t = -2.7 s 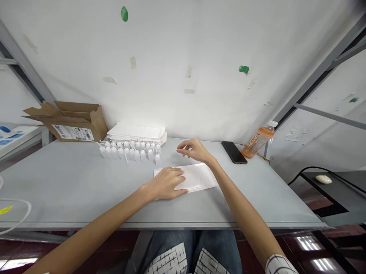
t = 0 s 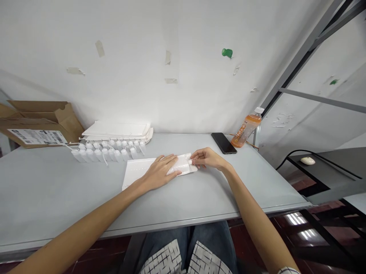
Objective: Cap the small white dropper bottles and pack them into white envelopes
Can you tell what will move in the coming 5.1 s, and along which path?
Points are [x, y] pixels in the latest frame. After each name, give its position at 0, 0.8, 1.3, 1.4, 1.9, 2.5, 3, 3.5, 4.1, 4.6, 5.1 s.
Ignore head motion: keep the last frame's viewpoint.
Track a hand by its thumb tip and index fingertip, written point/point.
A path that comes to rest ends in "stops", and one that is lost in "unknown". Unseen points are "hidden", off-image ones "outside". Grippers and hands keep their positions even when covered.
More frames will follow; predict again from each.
white padded envelope: [159, 170] [159, 170] [159, 171] [159, 171] [159, 171] [158, 171] [151, 172] [143, 173] [145, 171] [149, 170] [150, 170]
small white dropper bottle: [143, 148] [143, 148] [143, 148] [143, 148] [143, 148] [143, 148] [143, 148] [142, 147] [173, 138] [183, 156] hidden
left hand: [180, 172]/[180, 159] [181, 173]/[180, 160] [181, 173]/[180, 160] [181, 173]/[180, 160] [181, 173]/[181, 160] [180, 172]/[180, 160] [174, 180]/[174, 168] [165, 183]/[166, 171] [168, 173]/[167, 166] [171, 169]/[169, 163] [172, 169]/[171, 162]
right hand: [192, 163]/[190, 161] [192, 164]/[191, 165] [188, 165]/[186, 166] [189, 166]/[188, 167] [190, 170]/[189, 169] [188, 168]/[185, 169] [178, 148]/[178, 149] [141, 140]/[140, 140] [178, 134]/[179, 136] [185, 154]/[186, 156] [179, 164]/[178, 163]

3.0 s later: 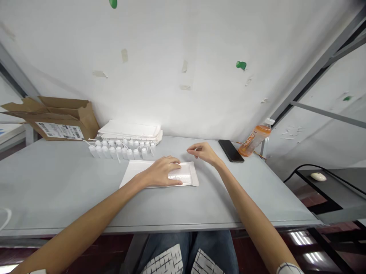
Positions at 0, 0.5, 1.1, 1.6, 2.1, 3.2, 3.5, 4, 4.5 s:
white padded envelope: [160, 174] [152, 174] [154, 172] [157, 171] stops
small white dropper bottle: [153, 149] [152, 148] [183, 142] [191, 161] hidden hidden hidden hidden hidden
left hand: [181, 183]/[181, 172] [172, 185]/[173, 173] [176, 176]/[175, 169] [178, 172]/[177, 166] [179, 172]/[179, 165] [179, 174]/[179, 166] stops
right hand: [187, 152]/[187, 153] [152, 142]/[151, 141] [188, 138]/[189, 141] [194, 159]/[193, 160] [187, 168]/[186, 166] [189, 169]/[195, 169] [190, 169]/[196, 169] [189, 170]/[194, 171] [187, 163]/[188, 166]

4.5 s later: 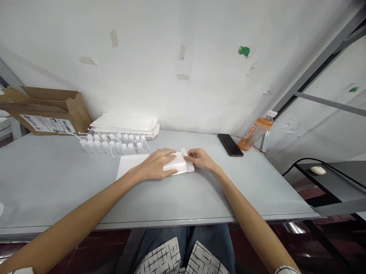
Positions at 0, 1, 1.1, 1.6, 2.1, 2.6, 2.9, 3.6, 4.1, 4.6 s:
white padded envelope: [156, 165] [170, 159] [169, 158] [176, 155] [191, 146] [189, 136] stops
left hand: [177, 170]/[177, 160] [176, 170]/[183, 158] [173, 166]/[178, 158] [177, 161]/[179, 158] [177, 158]/[179, 152] [175, 160]/[177, 159] [172, 156]/[174, 155] [114, 115]/[121, 118] [114, 116]/[120, 119] [116, 117]/[123, 120]
right hand: [185, 157]/[186, 161] [199, 158]/[191, 155] [201, 162]/[191, 156] [203, 154]/[197, 149] [212, 140]/[211, 145] [209, 135]/[210, 139] [210, 137]/[210, 139] [152, 128]/[150, 122] [146, 128]/[146, 128] [150, 119]/[147, 122]

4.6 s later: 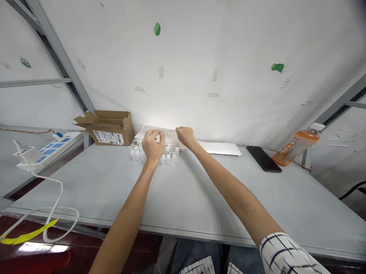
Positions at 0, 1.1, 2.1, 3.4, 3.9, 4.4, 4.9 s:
white padded envelope: [167, 135] [220, 172] [199, 183] [200, 180] [202, 181] [201, 181] [197, 181]
small white dropper bottle: [177, 152] [177, 152] [177, 152] [225, 170] [223, 174] hidden hidden
left hand: [160, 132]/[164, 134] [212, 179]/[212, 173] [188, 194]/[187, 183] [214, 180]/[213, 181] [214, 176]/[214, 176] [213, 175]/[213, 174] [210, 176]/[210, 177]
right hand: [181, 132]/[178, 135] [233, 181]/[228, 178] [173, 149]/[175, 147] [228, 165]/[227, 168] [223, 174]/[219, 173] [221, 176]/[218, 177] [221, 165]/[220, 167]

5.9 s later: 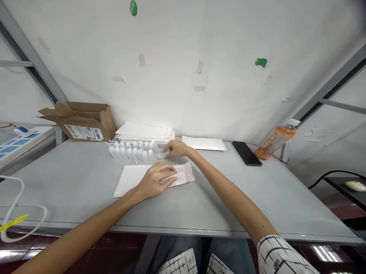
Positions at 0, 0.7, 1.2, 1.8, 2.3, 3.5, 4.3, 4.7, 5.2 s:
white padded envelope: [154, 177] [170, 173] [168, 172] [168, 173] [168, 172] [169, 172] [167, 172] stops
small white dropper bottle: [161, 155] [206, 161] [199, 167] [194, 171] hidden hidden hidden hidden hidden
left hand: [176, 177]/[178, 176] [189, 172]/[190, 166] [188, 170]/[190, 165] [187, 168]/[189, 167] [188, 169]/[190, 167] [189, 171]/[191, 170] [187, 175]/[189, 170] [188, 175]/[192, 170] [180, 162]/[184, 158]
right hand: [167, 158]/[164, 154] [208, 162]/[209, 164] [200, 167]/[196, 167] [197, 170]/[195, 171] [197, 171]/[196, 174] [198, 176]/[200, 179] [200, 165]/[206, 171] [195, 169]/[191, 169] [200, 184]/[189, 175]

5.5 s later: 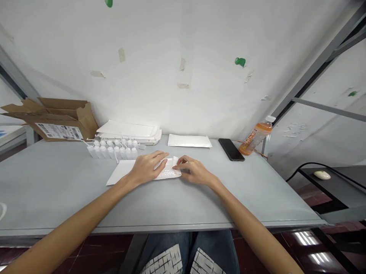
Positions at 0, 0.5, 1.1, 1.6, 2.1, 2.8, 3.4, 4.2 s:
white padded envelope: [145, 170] [179, 155] [188, 138] [186, 137] stops
white padded envelope: [128, 129] [128, 129] [128, 129] [128, 129] [128, 129] [128, 119] [180, 155] [177, 168]
left hand: [164, 159]/[168, 155] [142, 142]/[151, 147] [162, 159]/[159, 167] [160, 157]/[156, 167] [136, 139]/[141, 149] [146, 148]/[146, 159] [158, 156]/[156, 165] [167, 177]/[168, 174]
right hand: [180, 174]/[172, 170] [205, 145]/[206, 150] [206, 135]/[206, 134] [206, 132]/[208, 134] [157, 135]/[156, 129] [161, 125]/[159, 125] [209, 153]/[201, 151] [191, 162]/[193, 166]

